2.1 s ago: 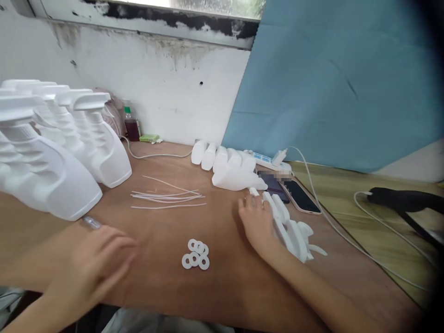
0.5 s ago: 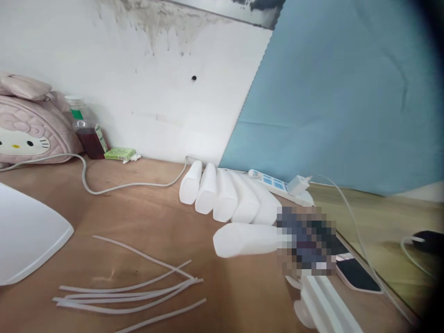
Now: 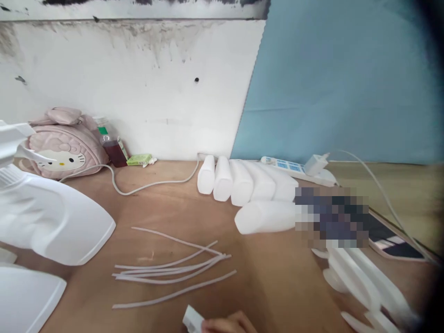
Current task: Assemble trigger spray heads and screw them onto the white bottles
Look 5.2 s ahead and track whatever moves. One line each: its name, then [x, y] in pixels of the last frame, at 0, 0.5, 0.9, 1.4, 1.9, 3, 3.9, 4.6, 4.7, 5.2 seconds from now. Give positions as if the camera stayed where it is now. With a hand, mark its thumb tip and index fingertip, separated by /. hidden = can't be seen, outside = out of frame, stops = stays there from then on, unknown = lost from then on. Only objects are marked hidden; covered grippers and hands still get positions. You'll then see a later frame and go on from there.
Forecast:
white trigger spray head: hidden outside outside outside outside outside [220, 316] [217, 316] [217, 316] [219, 320]
thin white dip tube: [176, 294] [176, 294] [176, 294] [176, 294] [176, 294] [176, 304] [337, 235] [302, 206] [319, 226] [239, 218]
white ring washer: hidden outside outside outside outside outside [229, 306] [228, 306] [228, 307] hidden

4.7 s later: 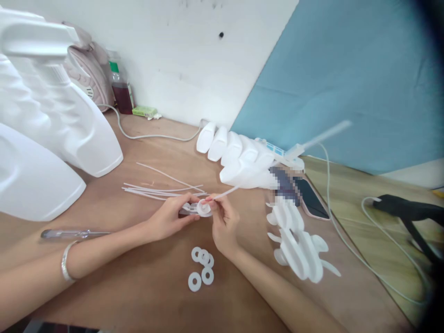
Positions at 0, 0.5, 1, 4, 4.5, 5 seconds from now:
white trigger spray head: [197, 209] [197, 210] [198, 207] hidden [321, 222] [239, 217]
white plastic bottle: [205, 138] [205, 138] [205, 138] hidden hidden [164, 190]
thin white dip tube: [274, 164] [225, 159] [223, 158] hidden [267, 202] hidden

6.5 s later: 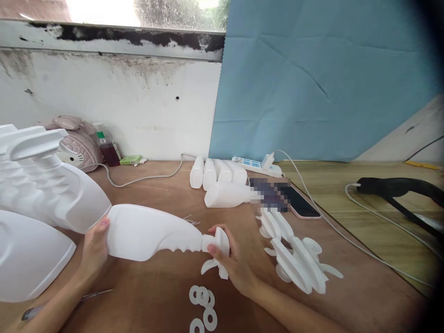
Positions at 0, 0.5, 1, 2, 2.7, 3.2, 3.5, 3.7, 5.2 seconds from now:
white trigger spray head: [218, 252] [218, 254] [218, 254] [218, 253] [223, 244] [220, 243] [223, 240] [225, 237] [21, 193]
white plastic bottle: [151, 233] hidden hidden [148, 232] [145, 234] [146, 233] [151, 231] [159, 219] [68, 235]
right hand: [209, 246]/[212, 235] [208, 241]/[210, 241] [205, 247]/[209, 242] [210, 249]/[205, 233] [214, 238]/[213, 235] [216, 231]/[207, 242] [219, 228]/[210, 238] [221, 224]/[211, 237] unknown

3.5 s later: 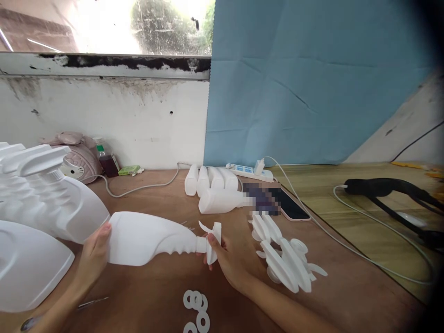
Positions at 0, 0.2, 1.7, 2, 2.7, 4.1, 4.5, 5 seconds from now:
white trigger spray head: [212, 242] [213, 240] [31, 205] [57, 173] [68, 166] [69, 162] stops
white trigger spray head: [260, 228] [260, 228] [260, 228] [260, 228] [260, 228] [256, 226] [204, 228] [196, 256]
white plastic bottle: [147, 239] [155, 226] [69, 242] [84, 219] [90, 212] [97, 209] stops
white ring washer: hidden hidden hidden hidden hidden [185, 301] [169, 265] [172, 263]
left hand: [110, 223]/[119, 221] [149, 242]/[143, 211] [71, 249]/[43, 238] [88, 222]/[67, 211] [93, 213]/[64, 197] [191, 320]/[194, 303] [167, 250]/[169, 250] [173, 263]/[170, 267]

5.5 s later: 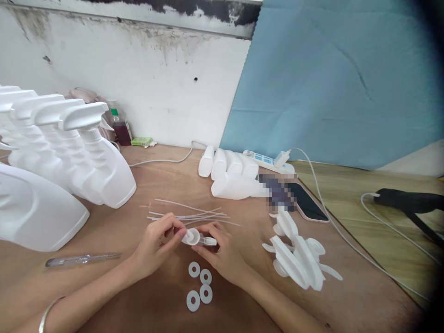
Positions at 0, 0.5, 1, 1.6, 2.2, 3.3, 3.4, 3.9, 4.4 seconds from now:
white trigger spray head: [198, 239] [196, 241] [192, 243] [190, 242] [196, 244] [198, 243] [197, 244] [194, 247] [195, 246]
left hand: [183, 228]/[181, 237] [188, 236]/[187, 233] [191, 251]/[192, 245] [189, 249]/[194, 245] [190, 249]/[191, 241] [189, 249]/[194, 243] [188, 250]/[194, 244] [189, 249]/[189, 249] [191, 251]/[189, 251]
right hand: [195, 247]/[195, 234] [194, 250]/[193, 231] [197, 253]/[191, 243] [195, 251]/[191, 246] [195, 253]/[200, 232] [196, 251]/[196, 233] [196, 252]/[197, 233] [224, 218]/[222, 210] [223, 221]/[219, 216]

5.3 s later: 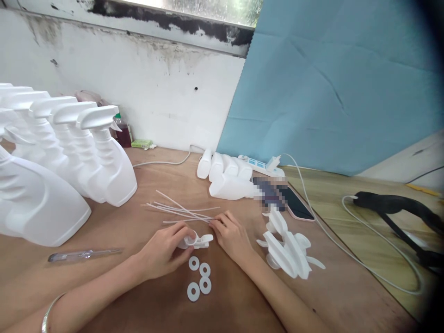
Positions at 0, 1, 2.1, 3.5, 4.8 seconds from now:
white trigger spray head: [197, 240] [189, 239] [187, 241] [237, 212] [329, 214]
white plastic bottle: [232, 187] [232, 187] [232, 187] [235, 185] [149, 185]
thin white dip tube: [187, 214] [223, 197] [179, 205] [201, 172] [258, 190]
left hand: [189, 246]/[195, 242] [192, 246]/[194, 234] [194, 247]/[195, 237] [228, 189]/[218, 178] [115, 183]/[123, 183]
right hand: [214, 223]/[211, 228] [197, 229]/[193, 234] [194, 233]/[191, 240] [248, 201]/[235, 204] [312, 209]/[319, 204]

